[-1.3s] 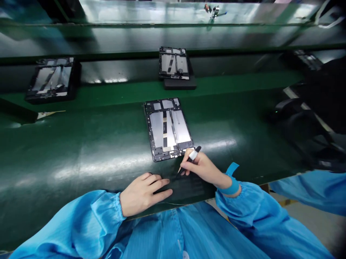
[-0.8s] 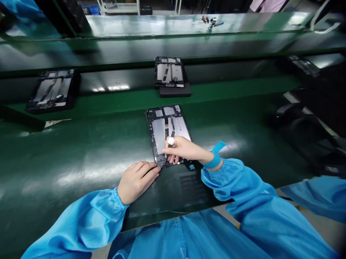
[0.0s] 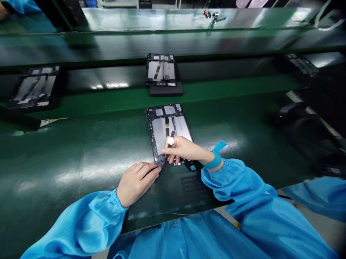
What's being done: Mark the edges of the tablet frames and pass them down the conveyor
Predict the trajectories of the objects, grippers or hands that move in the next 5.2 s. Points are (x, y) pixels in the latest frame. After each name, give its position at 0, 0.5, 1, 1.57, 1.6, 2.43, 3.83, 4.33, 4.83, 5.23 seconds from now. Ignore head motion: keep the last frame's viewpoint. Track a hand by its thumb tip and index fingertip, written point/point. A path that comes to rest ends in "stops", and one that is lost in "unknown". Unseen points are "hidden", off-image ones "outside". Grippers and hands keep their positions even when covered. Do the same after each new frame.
black tweezers with white tape band: (171, 142) (172, 141) (185, 147) (186, 146) (186, 147) (201, 137) (189, 127) (191, 124) (192, 130) (189, 149)
open black tablet frame with silver panels: (169, 134) (169, 134) (169, 134) (169, 134) (169, 134) (171, 135) (141, 78) stops
open black tablet frame with silver panels: (161, 70) (161, 70) (161, 70) (161, 70) (161, 70) (161, 70) hidden hidden hidden (169, 140)
left hand: (157, 175)/(161, 169) (153, 175)/(163, 167) (154, 174)/(163, 167) (154, 174)/(165, 165) (154, 173)/(165, 165) (162, 170)/(166, 164) unknown
right hand: (158, 154)/(165, 155) (161, 151)/(166, 151) (174, 153)/(179, 153) (175, 152)/(179, 153) (174, 152)/(179, 153) (191, 135)/(193, 140) (182, 126)/(179, 124) (183, 123)/(180, 121) (186, 126)/(181, 119) (182, 164)/(183, 136)

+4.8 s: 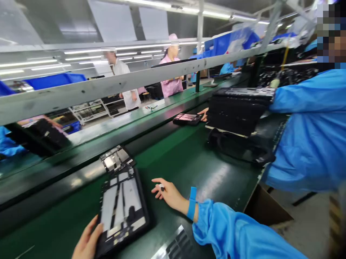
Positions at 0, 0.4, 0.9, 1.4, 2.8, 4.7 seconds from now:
black tweezers with white tape band: (162, 188) (166, 209) (174, 203) (153, 238) (155, 247) (175, 230)
open black tablet frame with silver panels: hidden (136, 214) (141, 210) (138, 206) (143, 208) (143, 208)
right hand: (154, 188)/(151, 183) (167, 233)/(156, 199) (172, 218)/(163, 195) (149, 240)/(137, 240) (165, 240)/(138, 248) (164, 236)/(157, 228)

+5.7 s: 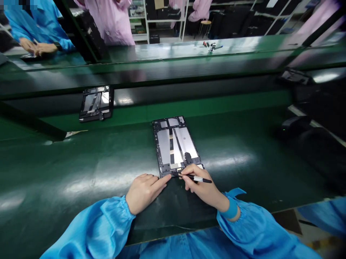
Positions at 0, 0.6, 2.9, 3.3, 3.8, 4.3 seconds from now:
black tweezers with white tape band: (197, 178) (202, 174) (198, 182) (196, 181) (194, 190) (203, 171)
left hand: (165, 184)/(170, 176) (165, 183)/(170, 176) (175, 212)/(181, 205) (170, 209)/(178, 206) (172, 215)/(182, 214) (173, 214)/(182, 210)
right hand: (182, 176)/(182, 177) (186, 172)/(187, 174) (186, 190)/(189, 192) (185, 187)/(188, 190) (184, 200)/(187, 200) (188, 179)/(193, 180)

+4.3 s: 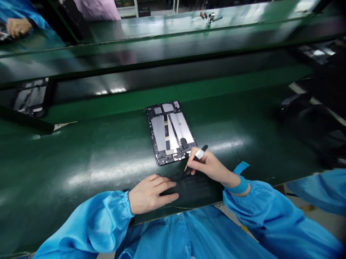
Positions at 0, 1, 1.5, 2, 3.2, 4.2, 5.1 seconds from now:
black tweezers with white tape band: (198, 155) (173, 138) (173, 138) (174, 139) (185, 141) (184, 141) (199, 126)
open black tablet frame with silver panels: (171, 132) (171, 132) (171, 132) (171, 132) (171, 132) (171, 132) (179, 124)
left hand: (170, 196)/(178, 193) (158, 170)/(161, 166) (158, 170)/(162, 165) (155, 171)/(164, 164) (155, 169)/(166, 162) (161, 170)/(169, 160) (169, 154)/(174, 143)
right hand: (183, 163)/(189, 164) (160, 151)/(167, 151) (162, 151)/(167, 151) (164, 148)/(169, 149) (174, 148)/(178, 149) (175, 147)/(179, 150) (188, 122)/(187, 122)

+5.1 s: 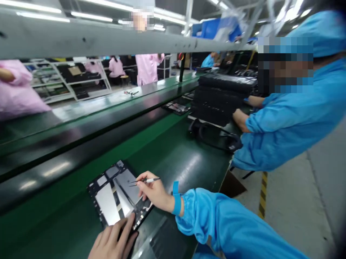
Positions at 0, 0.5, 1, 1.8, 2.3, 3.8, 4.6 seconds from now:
black tweezers with white tape band: (147, 181) (143, 177) (131, 198) (136, 204) (135, 204) (139, 203) (139, 204)
open black tablet frame with silver panels: (119, 198) (84, 189) (50, 180) stops
right hand: (134, 184)/(136, 182) (132, 182)/(131, 181) (131, 199)/(117, 199) (131, 208)/(121, 207) (132, 208)/(120, 207) (134, 212)/(127, 205) (133, 212)/(126, 205)

